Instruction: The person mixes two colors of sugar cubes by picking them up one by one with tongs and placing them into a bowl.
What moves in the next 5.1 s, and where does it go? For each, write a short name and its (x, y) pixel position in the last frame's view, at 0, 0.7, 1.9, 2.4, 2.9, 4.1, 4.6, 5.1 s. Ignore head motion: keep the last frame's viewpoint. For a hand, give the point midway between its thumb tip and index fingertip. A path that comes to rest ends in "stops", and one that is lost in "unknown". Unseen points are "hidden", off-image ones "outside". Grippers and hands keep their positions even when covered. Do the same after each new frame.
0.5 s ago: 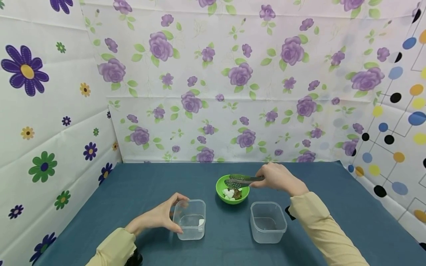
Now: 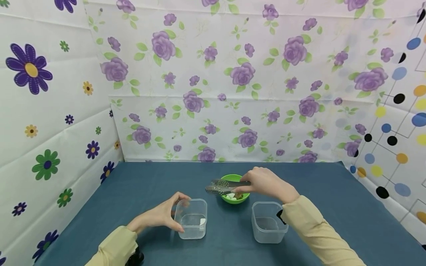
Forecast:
metal tongs: (230, 187) (211, 203) (201, 211) (201, 213) (201, 213) (205, 205) (206, 202) (217, 193)
white sugar cube: (202, 223) (202, 223) hidden hidden hidden hidden hidden (202, 205)
right hand: (234, 191) (219, 203) (201, 209) (201, 212) (201, 213) (209, 207) (212, 203) (228, 195)

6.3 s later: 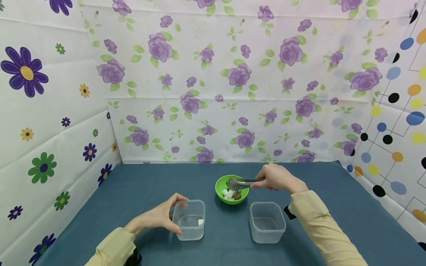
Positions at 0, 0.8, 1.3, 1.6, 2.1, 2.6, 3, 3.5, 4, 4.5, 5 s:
metal tongs: (249, 183) (246, 183) (228, 191) (214, 201) (204, 205) (200, 207) (199, 210) (199, 210) (201, 206) (204, 203) (219, 190)
white sugar cube: (200, 222) (200, 222) (200, 222) (200, 222) (200, 222) (200, 222) hidden hidden hidden (189, 217) (203, 201)
right hand: (251, 187) (247, 187) (234, 195) (224, 200) (212, 205) (204, 203) (200, 205) (201, 206) (208, 206) (209, 202) (226, 193)

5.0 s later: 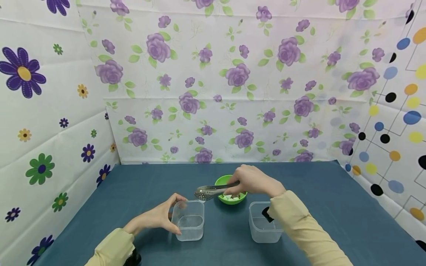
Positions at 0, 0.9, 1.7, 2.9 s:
metal tongs: (218, 190) (251, 183) (261, 177) (280, 183)
right hand: (225, 193) (250, 186) (259, 180) (276, 188)

